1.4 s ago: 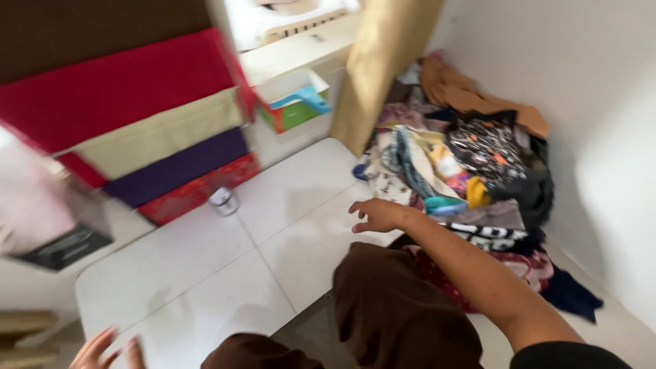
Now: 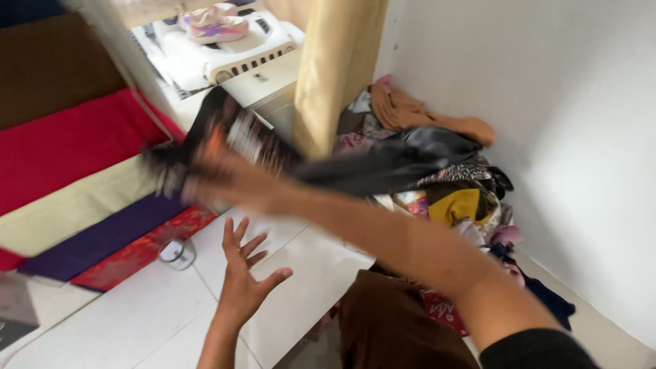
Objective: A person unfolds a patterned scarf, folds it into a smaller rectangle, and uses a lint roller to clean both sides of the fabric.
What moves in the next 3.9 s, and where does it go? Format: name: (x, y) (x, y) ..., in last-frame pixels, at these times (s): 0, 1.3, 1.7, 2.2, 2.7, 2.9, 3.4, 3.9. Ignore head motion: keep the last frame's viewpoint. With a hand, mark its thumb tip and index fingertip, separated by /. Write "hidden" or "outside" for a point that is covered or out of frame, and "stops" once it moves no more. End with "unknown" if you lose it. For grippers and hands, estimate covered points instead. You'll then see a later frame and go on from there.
black floral scarf: (343, 164) (208, 310) (209, 336) (233, 319) (218, 328) (210, 336) (197, 326) (190, 332)
left hand: (291, 274)/(227, 221) outside (145, 362)/(129, 352) (170, 333)/(131, 296) (148, 295)/(143, 301) (98, 320)/(124, 327) (29, 338)/(0, 345) outside
right hand: (191, 184)/(164, 157) (282, 201)/(282, 191) (214, 326)/(190, 253) (217, 295)/(220, 278) (197, 259)/(197, 272) (203, 262)/(203, 270) (227, 266)/(223, 255) (260, 241)/(259, 228)

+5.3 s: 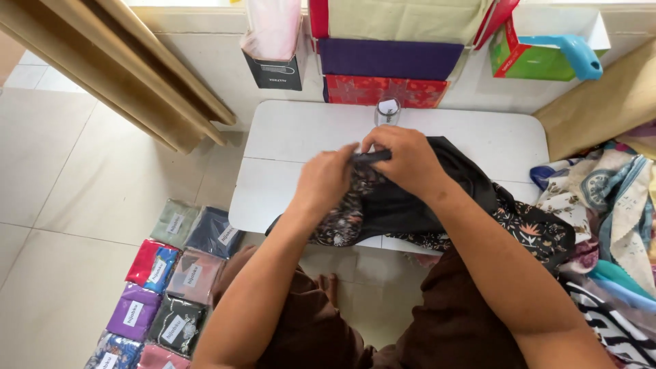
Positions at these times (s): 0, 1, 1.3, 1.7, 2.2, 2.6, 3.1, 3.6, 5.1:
black floral scarf: (415, 203) (358, 186) (351, 180) (354, 186) (377, 179) (386, 185) (399, 201) (406, 188) (432, 190)
left hand: (346, 165)/(355, 146) (231, 135)/(236, 103) (205, 135)/(203, 105) (180, 141)/(178, 122) (201, 157)/(194, 141) (255, 167)/(244, 184) (355, 202)/(344, 205) (327, 159)/(323, 167) (403, 171)/(412, 136)
right hand: (367, 160)/(369, 153) (425, 119)/(425, 116) (435, 112)/(437, 119) (461, 140)/(449, 125) (570, 84)/(574, 82) (518, 98)/(543, 70) (402, 154)/(391, 140) (456, 142)/(478, 102) (453, 144)/(452, 112)

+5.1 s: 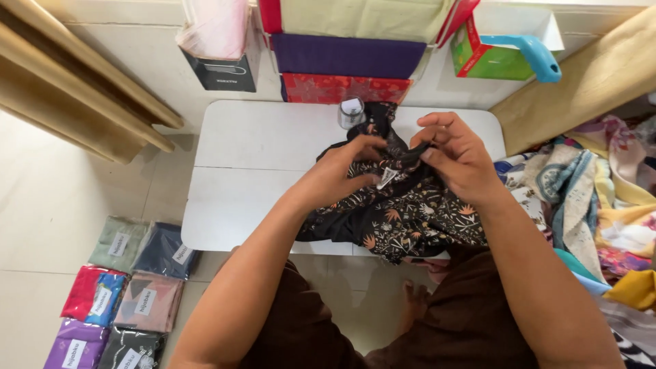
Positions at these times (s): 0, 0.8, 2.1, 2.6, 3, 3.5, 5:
black floral scarf: (405, 200) (434, 198) (409, 196) (376, 186) (380, 218) (373, 214) (354, 196)
left hand: (375, 181)/(383, 144) (341, 151)/(334, 152) (258, 165)/(241, 163) (167, 138)/(163, 140) (395, 166)/(372, 129) (375, 172)/(366, 164) (206, 111)/(214, 106)
right hand: (424, 153)/(422, 120) (605, 116)/(639, 110) (617, 94)/outside (525, 107)/(545, 93) (380, 155)/(374, 121) (374, 161)/(382, 119) (382, 188)/(375, 182)

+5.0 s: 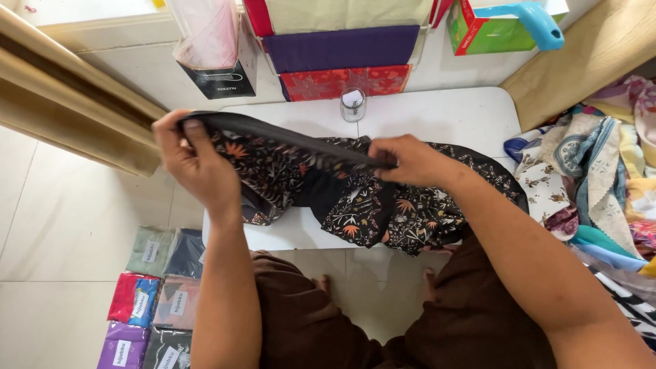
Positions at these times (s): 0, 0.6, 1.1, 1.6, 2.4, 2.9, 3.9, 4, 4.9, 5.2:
black floral scarf: (348, 184) (263, 154) (288, 204) (303, 200) (382, 191) (371, 174) (340, 170) (338, 169) (330, 161) (357, 180)
right hand: (380, 174)/(372, 168) (434, 115)/(425, 104) (449, 129)/(434, 126) (462, 149)/(449, 139) (374, 150)/(369, 146) (394, 137)/(384, 130) (395, 159)/(394, 136) (402, 170)/(398, 150) (431, 135)/(431, 87) (416, 167)/(403, 125)

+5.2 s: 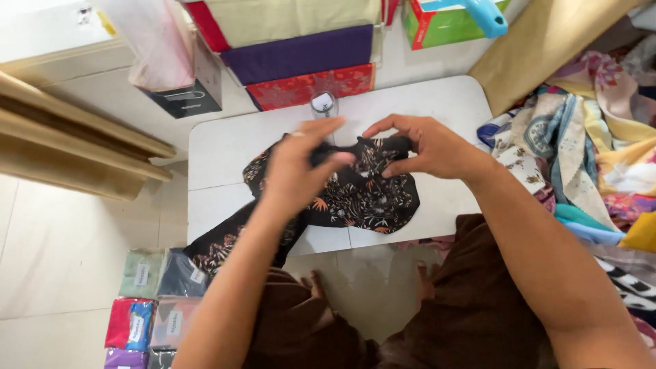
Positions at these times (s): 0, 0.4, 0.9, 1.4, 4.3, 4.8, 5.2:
black floral scarf: (328, 195) (334, 193) (334, 182) (332, 197) (354, 211) (329, 205) (329, 205)
left hand: (346, 160)/(340, 123) (364, 152)/(352, 145) (343, 132)/(329, 130) (364, 150)/(363, 134) (200, 153)/(202, 156) (289, 168)/(284, 164) (304, 167)/(297, 175)
right hand: (386, 175)/(369, 135) (392, 159)/(387, 128) (387, 141)/(388, 132) (370, 162)/(366, 154) (517, 110)/(514, 97) (378, 174)/(378, 165) (352, 183)/(353, 174)

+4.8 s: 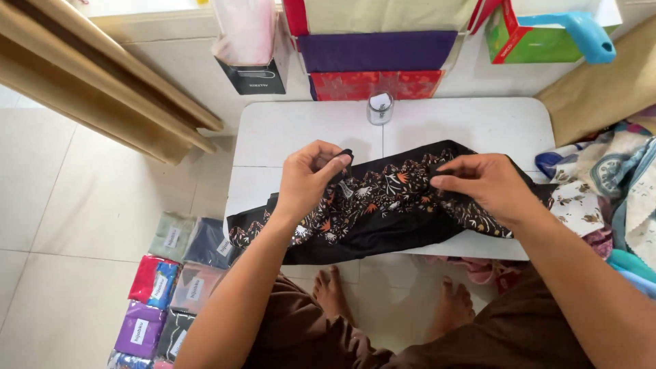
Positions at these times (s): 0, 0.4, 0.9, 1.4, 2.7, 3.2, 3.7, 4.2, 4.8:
black floral scarf: (379, 205) (379, 205) (378, 206) (385, 209) (304, 219) (380, 149) (410, 132) (356, 209) (341, 213)
left hand: (348, 160)/(343, 156) (362, 163)/(353, 169) (379, 175)/(372, 178) (388, 187)/(384, 186) (56, 125)/(43, 125) (72, 23)/(46, 18) (104, 23)/(89, 16) (168, 95)/(163, 95) (164, 103)/(161, 106)
right hand: (436, 184)/(437, 175) (407, 188)/(409, 179) (404, 186)/(406, 177) (397, 185)/(398, 182) (436, 244)/(457, 221) outside outside (575, 278)/(592, 257) (550, 292)/(534, 282)

